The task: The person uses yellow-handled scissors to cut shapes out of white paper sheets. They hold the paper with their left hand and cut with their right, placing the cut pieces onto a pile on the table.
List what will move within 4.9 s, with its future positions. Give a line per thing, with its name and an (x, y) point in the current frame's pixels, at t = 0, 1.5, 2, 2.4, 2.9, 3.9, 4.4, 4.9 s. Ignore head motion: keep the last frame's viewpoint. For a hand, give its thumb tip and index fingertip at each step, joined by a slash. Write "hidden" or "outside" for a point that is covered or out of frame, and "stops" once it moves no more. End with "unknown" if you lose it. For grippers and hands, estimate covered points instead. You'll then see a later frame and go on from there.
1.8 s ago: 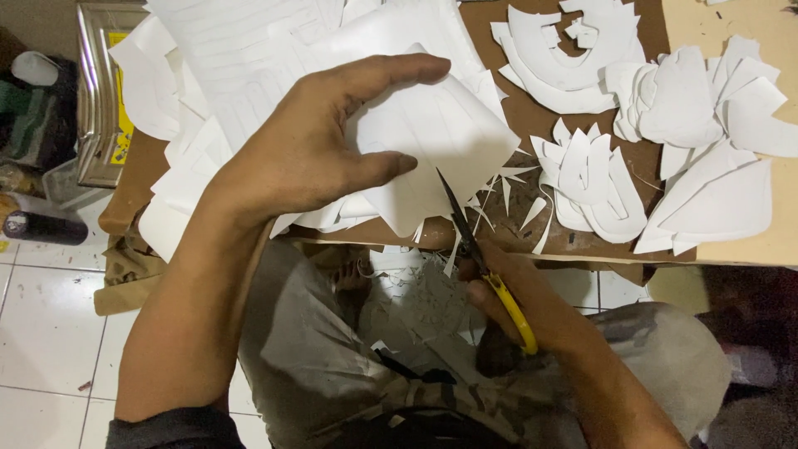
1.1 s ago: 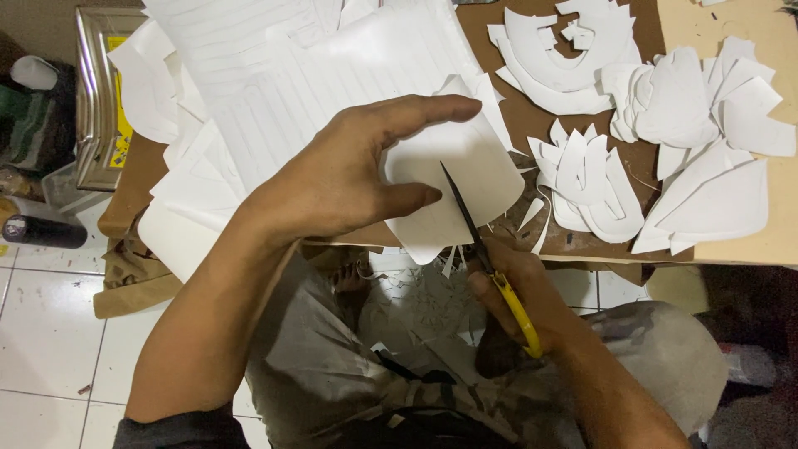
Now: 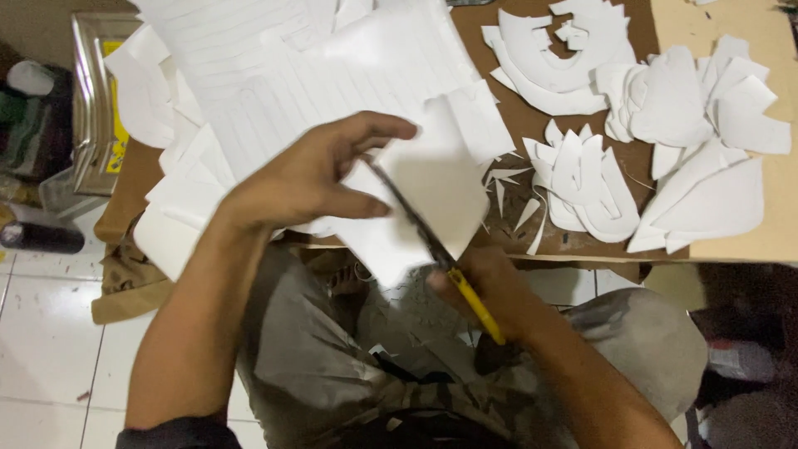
yellow-handled scissors: (443, 258) (552, 189) (490, 229) (494, 231) (497, 231) (505, 224) (518, 213) (521, 218)
white paper piece with traced outline: (424, 193) (511, 132) (443, 107) (435, 104) (435, 107) (441, 106) (466, 142) (467, 140)
left hand: (381, 215)/(409, 134) (523, 175)/(538, 148) (471, 130)/(450, 54) (467, 130)/(439, 52) (468, 133)/(443, 57) (484, 159)/(472, 92) (497, 187)/(500, 118) (484, 173)/(486, 126)
right hand: (431, 281)/(426, 269) (509, 193)/(508, 202) (477, 231)/(466, 222) (477, 244)/(460, 227) (480, 239)/(476, 246) (487, 236)/(480, 247) (498, 229)/(486, 193) (502, 232)/(490, 235)

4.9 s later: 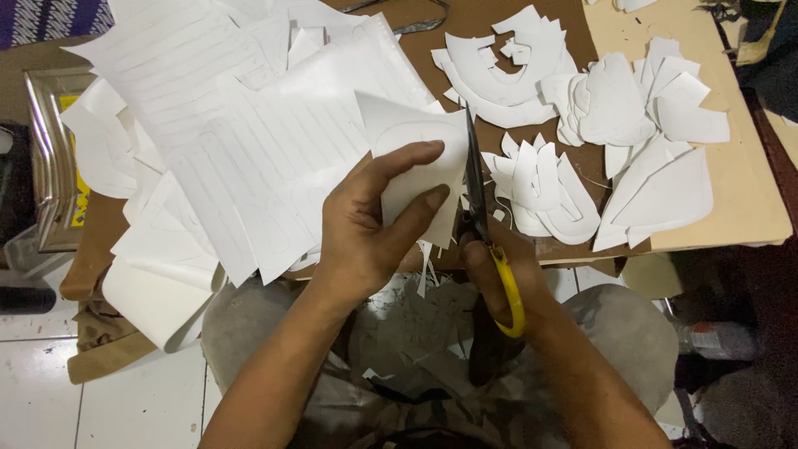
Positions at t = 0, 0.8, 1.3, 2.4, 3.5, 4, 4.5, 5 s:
yellow-handled scissors: (484, 232) (493, 232) (489, 238) (511, 210) (509, 225) (506, 225) (519, 224) (495, 229)
white paper piece with traced outline: (418, 166) (423, 180) (406, 177) (463, 94) (459, 139) (445, 139) (463, 153) (435, 141)
left hand: (438, 195)/(433, 151) (438, 214)/(442, 164) (412, 218)/(425, 160) (438, 188)/(376, 101) (479, 173)/(454, 131) (469, 176)/(445, 129) (484, 198)/(470, 143) (471, 175)/(437, 135)
right hand: (466, 248)/(458, 251) (477, 244)/(467, 240) (473, 251)/(473, 248) (487, 217)/(483, 248) (497, 236)/(473, 206) (491, 239)/(475, 229) (502, 236)/(486, 231) (479, 243)/(465, 243)

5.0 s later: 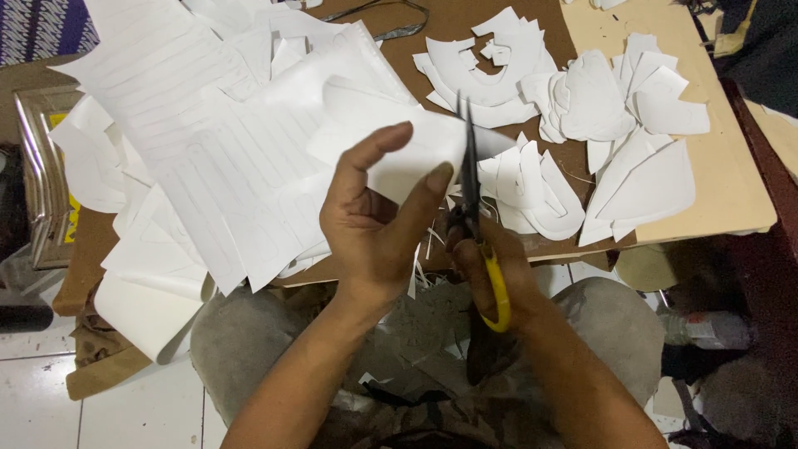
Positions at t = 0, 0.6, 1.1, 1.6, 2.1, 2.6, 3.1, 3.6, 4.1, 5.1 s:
yellow-handled scissors: (475, 227) (476, 231) (477, 234) (465, 241) (470, 238) (471, 241) (464, 238) (462, 239) (467, 234) (471, 230)
white paper piece with traced outline: (405, 143) (400, 146) (392, 144) (372, 128) (380, 134) (377, 139) (371, 144) (366, 151) (399, 167) (418, 181)
left hand: (442, 175)/(407, 137) (442, 174)/(412, 147) (433, 177)/(404, 138) (419, 167)/(379, 117) (430, 179)/(395, 128) (420, 180)/(390, 120) (406, 166)/(365, 104) (399, 168)/(364, 107) (429, 188)/(407, 130) (441, 204)/(426, 140)
right hand: (458, 242)/(447, 242) (455, 243)/(445, 227) (460, 245)/(451, 248) (448, 255)/(441, 251) (454, 254)/(445, 243) (456, 255)/(451, 245) (450, 256)/(442, 244) (448, 259)/(440, 247) (454, 254)/(447, 248) (465, 220)/(458, 254)

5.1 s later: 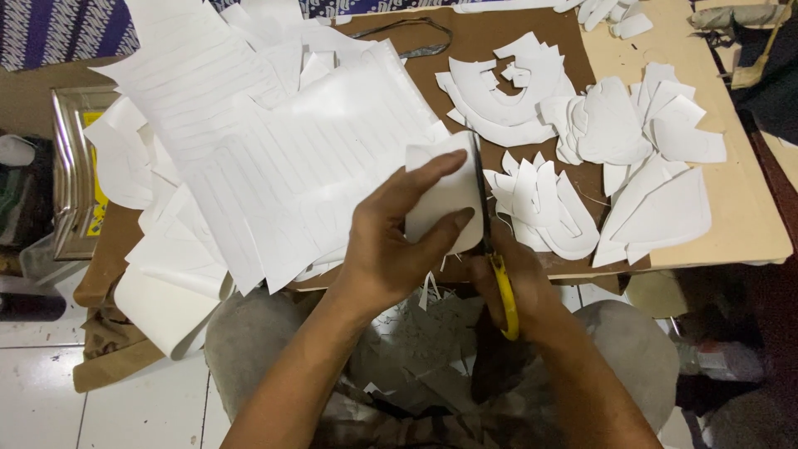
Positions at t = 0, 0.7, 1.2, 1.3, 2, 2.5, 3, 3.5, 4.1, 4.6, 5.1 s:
yellow-handled scissors: (489, 243) (530, 214) (586, 207) (559, 212) (443, 232) (447, 232) (453, 232) (467, 248) (469, 264) stops
white paper piece with traced outline: (443, 193) (463, 275) (482, 198) (474, 169) (371, 84) (380, 102) (384, 102) (402, 108) (424, 136) (443, 147) (434, 150)
left hand: (463, 216)/(453, 155) (465, 294)/(478, 287) (481, 217)/(460, 171) (463, 198)/(452, 171) (404, 151)/(373, 105) (412, 159)/(384, 126) (417, 164)/(384, 124) (416, 182)/(386, 115) (416, 189)/(396, 125) (428, 201)/(417, 134) (413, 187)/(407, 136)
right hand: (483, 233)/(474, 267) (492, 232)/(497, 242) (526, 212)/(524, 226) (506, 217)/(506, 230) (428, 253)/(420, 241) (429, 243)/(419, 236) (434, 243)/(427, 248) (449, 261)/(446, 257) (450, 282)/(451, 286) (446, 281)/(437, 245) (451, 281)/(462, 300)

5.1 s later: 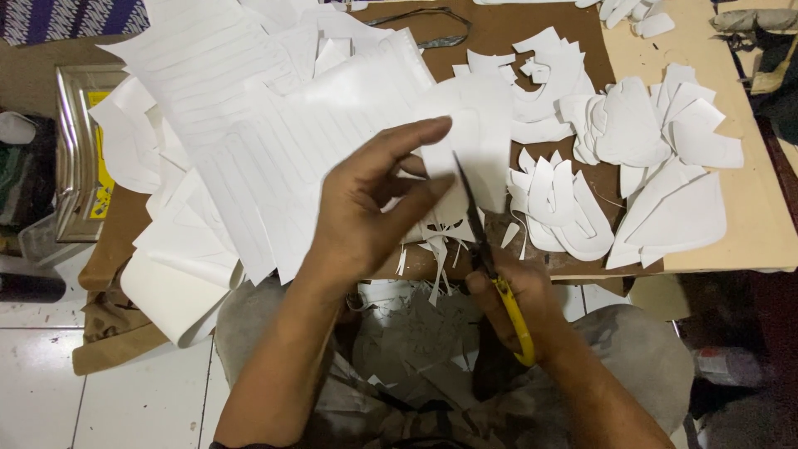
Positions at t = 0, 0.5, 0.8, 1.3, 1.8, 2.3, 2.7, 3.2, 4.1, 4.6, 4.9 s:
white paper piece with traced outline: (469, 147) (471, 162) (469, 162) (460, 185) (477, 219) (479, 212) (491, 219) (500, 195) (496, 180) (494, 187) (494, 190)
left hand: (442, 185)/(442, 132) (449, 194)/(448, 125) (451, 194)/(446, 125) (431, 205)/(458, 137) (451, 233)/(486, 170) (443, 224)/(476, 168) (451, 233)/(485, 174) (458, 219)/(471, 165) (451, 207)/(468, 157) (443, 215)/(468, 162) (449, 217)/(473, 166)
right hand: (471, 281)/(479, 300) (461, 278)/(459, 278) (470, 276)/(460, 281) (469, 293)/(465, 297) (480, 293)/(458, 277) (477, 296)/(474, 293) (478, 295)/(467, 275) (484, 290)/(481, 300) (483, 297)/(459, 283) (482, 301)/(459, 285) (481, 294)/(460, 287)

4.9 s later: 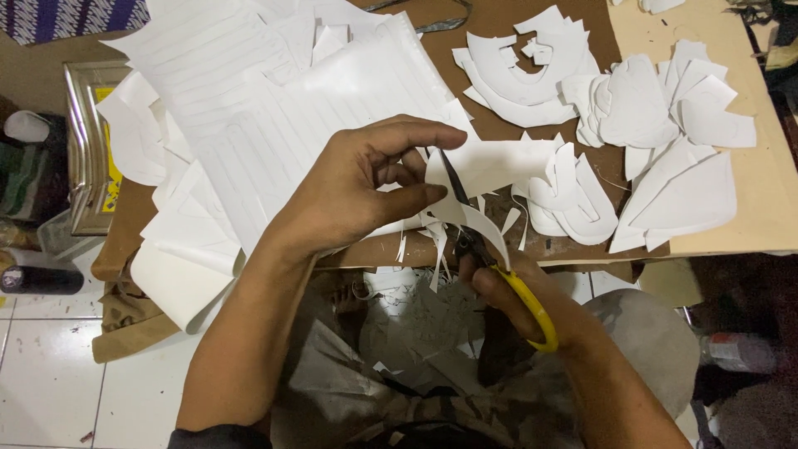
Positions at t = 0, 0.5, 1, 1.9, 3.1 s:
white paper piece with traced outline: (484, 168) (475, 159) (475, 156) (468, 172) (465, 163)
left hand: (439, 196)/(462, 144) (444, 195)/(450, 142) (442, 194)/(458, 145) (419, 200)/(465, 150) (435, 194)/(454, 144)
right hand: (476, 276)/(457, 270) (476, 270)/(472, 287) (479, 271)/(475, 285) (477, 280)/(467, 280) (479, 275)/(486, 287)

